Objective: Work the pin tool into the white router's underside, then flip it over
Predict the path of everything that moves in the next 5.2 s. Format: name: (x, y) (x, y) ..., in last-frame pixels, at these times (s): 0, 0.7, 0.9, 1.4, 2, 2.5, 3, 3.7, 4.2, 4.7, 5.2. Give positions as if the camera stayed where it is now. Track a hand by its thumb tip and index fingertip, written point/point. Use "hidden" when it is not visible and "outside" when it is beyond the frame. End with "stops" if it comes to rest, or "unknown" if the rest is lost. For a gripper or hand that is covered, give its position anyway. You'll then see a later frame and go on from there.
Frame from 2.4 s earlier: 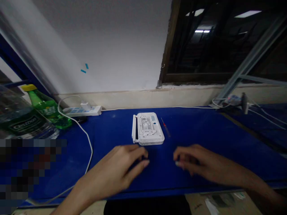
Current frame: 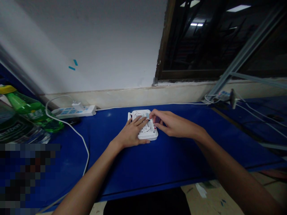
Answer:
small screwdriver with clear and red handle: (155, 122) (156, 127) (157, 128) (155, 129) (155, 131) (159, 131) (158, 130) (159, 129) (159, 128) (157, 130) (157, 130)
right hand: (155, 123)/(150, 121) (154, 122)/(152, 113) (158, 118)/(152, 112) (158, 119)/(153, 112) (155, 124)/(152, 118) (157, 123)/(152, 117) (159, 121)/(151, 115) (157, 121)/(151, 115) (159, 121)/(152, 113) (157, 122)/(151, 116) (154, 125)/(151, 120)

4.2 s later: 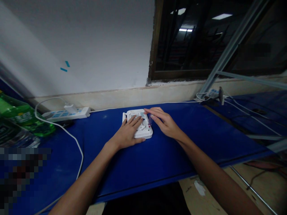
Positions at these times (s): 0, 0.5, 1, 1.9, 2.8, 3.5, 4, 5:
right hand: (152, 118)/(145, 110) (150, 119)/(144, 113) (148, 122)/(144, 117) (147, 122)/(144, 117) (147, 123)/(144, 117) (150, 121)/(143, 113) (149, 123)/(145, 113) (146, 129)/(145, 116)

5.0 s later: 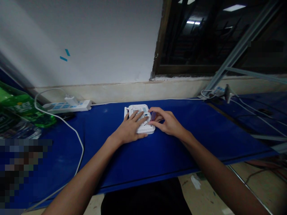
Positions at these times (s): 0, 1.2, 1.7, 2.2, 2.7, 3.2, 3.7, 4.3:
white router: (139, 119) (138, 124) stops
small screwdriver with clear and red handle: (152, 118) (157, 114) (157, 115) (155, 119) stops
left hand: (147, 136)/(148, 117) (139, 137)/(146, 115) stops
right hand: (149, 124)/(148, 111) (156, 116)/(154, 102) (156, 115)/(153, 107) (155, 112)/(148, 109) (157, 111)/(152, 105) (156, 112)/(152, 107) (155, 114)/(152, 109) (155, 115)/(149, 109)

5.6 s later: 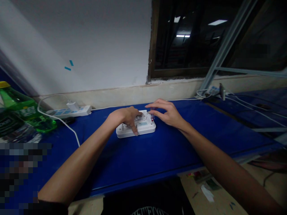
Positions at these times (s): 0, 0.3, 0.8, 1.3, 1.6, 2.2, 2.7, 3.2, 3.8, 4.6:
right hand: (150, 112)/(146, 108) (150, 111)/(146, 108) (151, 111)/(147, 107) (151, 112)/(147, 109) (151, 110)/(144, 103) (151, 112)/(148, 109) (148, 114)/(146, 110) (148, 114)/(144, 108) (152, 112)/(144, 102) (149, 117)/(144, 105)

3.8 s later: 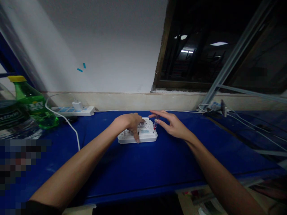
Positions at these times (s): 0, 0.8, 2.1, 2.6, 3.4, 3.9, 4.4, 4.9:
white router: (138, 131) (138, 131) (138, 131) (137, 131) (138, 131) (143, 130) (148, 131) (148, 131)
small screwdriver with clear and red handle: (155, 125) (155, 123) (157, 123) (159, 117) (150, 124) (153, 125) (156, 127) (157, 128)
left hand: (138, 144)/(145, 122) (138, 144)/(145, 122) (137, 144)/(145, 122) (138, 143)/(148, 121) (130, 146)/(142, 122) (131, 143)/(145, 120) (136, 142)/(149, 122) (136, 144)/(149, 122)
right hand: (157, 120)/(150, 111) (152, 126)/(149, 113) (152, 124)/(152, 114) (155, 120)/(157, 105) (150, 125)/(146, 113) (157, 117)/(150, 112) (155, 121)/(151, 117) (157, 123)/(153, 117)

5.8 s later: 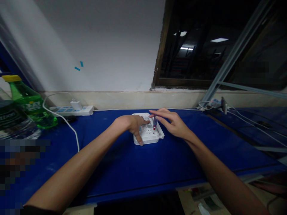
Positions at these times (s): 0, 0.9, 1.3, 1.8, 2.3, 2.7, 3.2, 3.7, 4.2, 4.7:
right hand: (158, 118)/(150, 112) (156, 122)/(152, 115) (155, 122)/(152, 116) (157, 120)/(151, 112) (158, 117)/(151, 112) (157, 119)/(150, 112) (156, 121)/(152, 116) (155, 124)/(152, 119) (153, 129)/(151, 118) (154, 129)/(148, 115)

